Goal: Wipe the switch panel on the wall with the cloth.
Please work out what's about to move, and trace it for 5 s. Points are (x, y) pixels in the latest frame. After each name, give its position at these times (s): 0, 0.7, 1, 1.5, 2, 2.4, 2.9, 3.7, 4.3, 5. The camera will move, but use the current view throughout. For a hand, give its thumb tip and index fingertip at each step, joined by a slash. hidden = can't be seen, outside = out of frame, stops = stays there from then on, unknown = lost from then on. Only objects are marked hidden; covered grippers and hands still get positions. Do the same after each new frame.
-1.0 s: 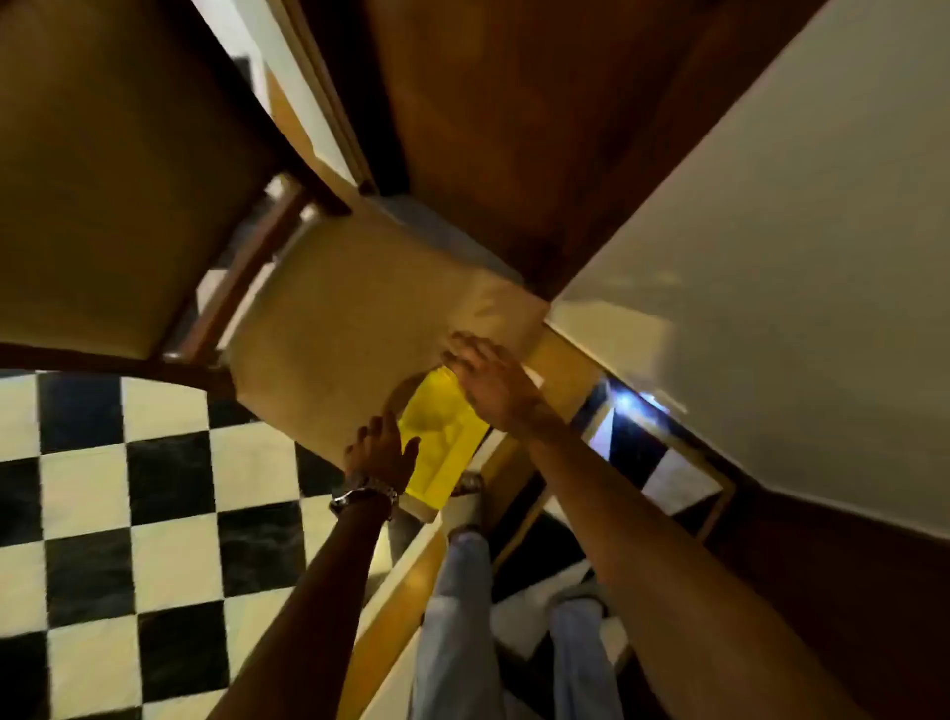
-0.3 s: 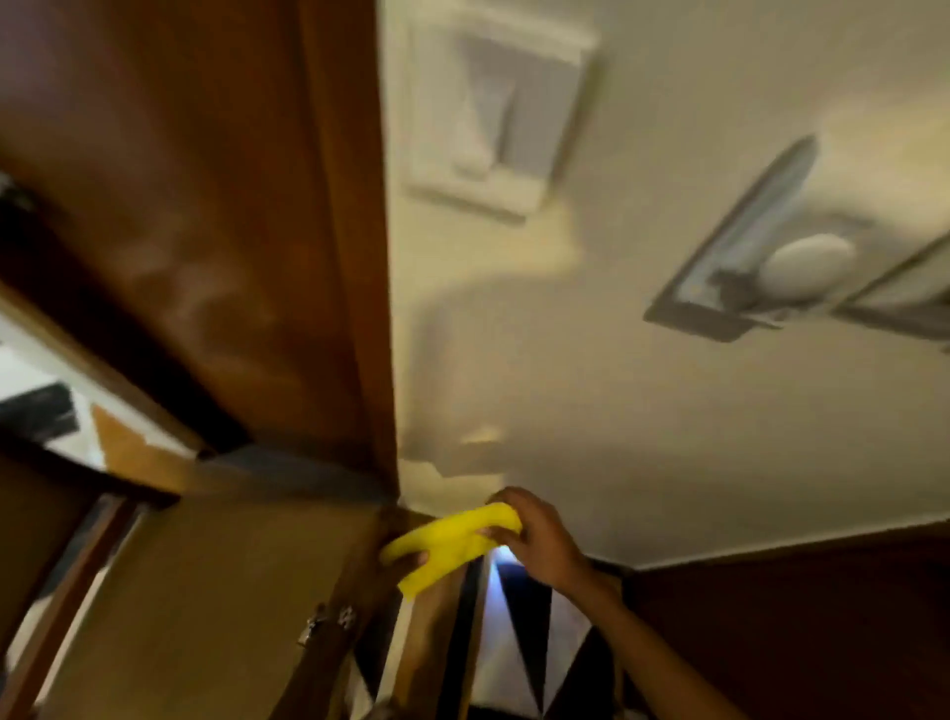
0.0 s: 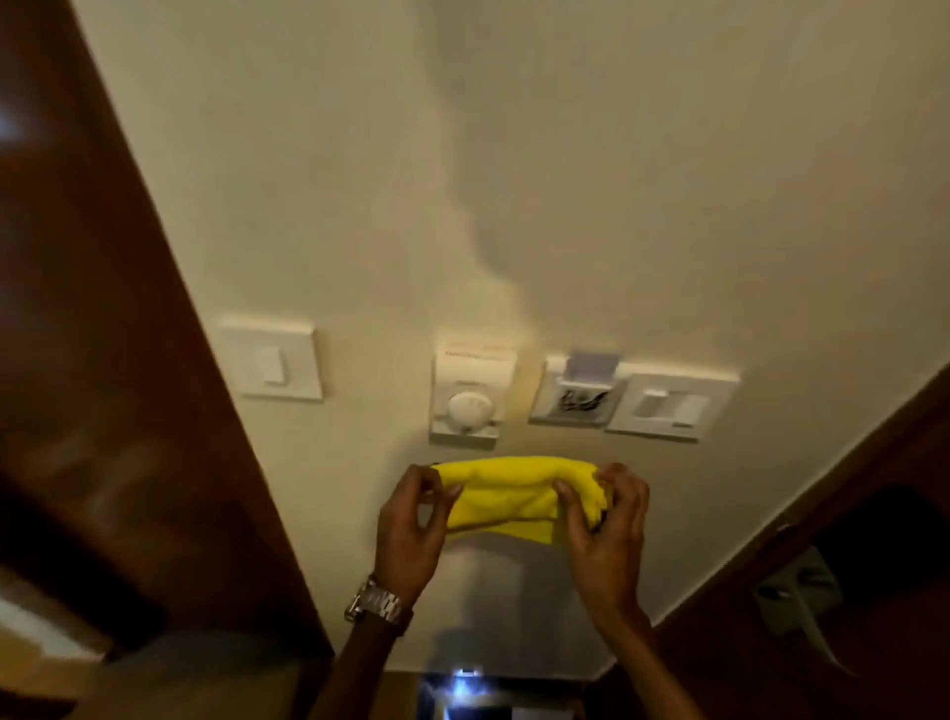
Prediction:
yellow cloth: (515, 494) (559, 416) (556, 431) (560, 424) (562, 450) (560, 453) (562, 448) (561, 444) (565, 413) (564, 418)
left hand: (455, 487)/(440, 491) (623, 113)/(595, 22) (637, 55)/outside (637, 44)/outside (631, 45)/outside (629, 41)/outside (629, 38)/outside (632, 41)/outside stops
right hand: (572, 484)/(597, 469) (563, 425)/(605, 396) (558, 439)/(603, 409) (587, 425)/(589, 385) (575, 443)/(561, 409) (570, 444)/(560, 407) (570, 439)/(553, 407) (532, 455)/(579, 413) (515, 424)/(546, 380) (530, 431)/(559, 387)

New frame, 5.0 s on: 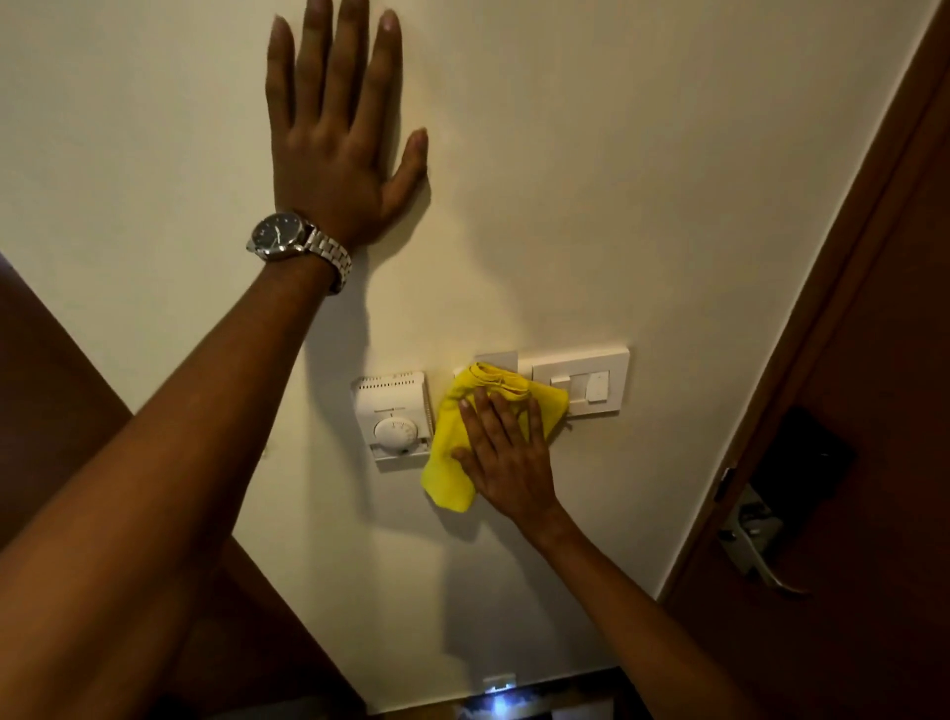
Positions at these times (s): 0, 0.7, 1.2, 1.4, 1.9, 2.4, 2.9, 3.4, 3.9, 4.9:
yellow cloth: (484, 423) (484, 416) (497, 439) (486, 429) (485, 442) (495, 417) (502, 404) (503, 424) (505, 421) (342, 642)
left hand: (411, 113)/(363, 11) (408, 113)/(361, 15) (410, 113)/(358, 19) (408, 112)/(359, 13) (410, 113)/(359, 7) (407, 109)/(357, 18) (407, 110)/(356, 19) (407, 111)/(355, 11) (410, 106)/(359, 20) (321, 643)/(324, 629)
right hand: (458, 442)/(471, 396) (457, 439)/(470, 390) (473, 467)/(472, 420) (462, 453)/(456, 408) (448, 458)/(447, 414) (475, 427)/(488, 385) (487, 395)/(537, 369) (484, 425)/(534, 403) (479, 423)/(524, 398) (348, 612)/(373, 555)

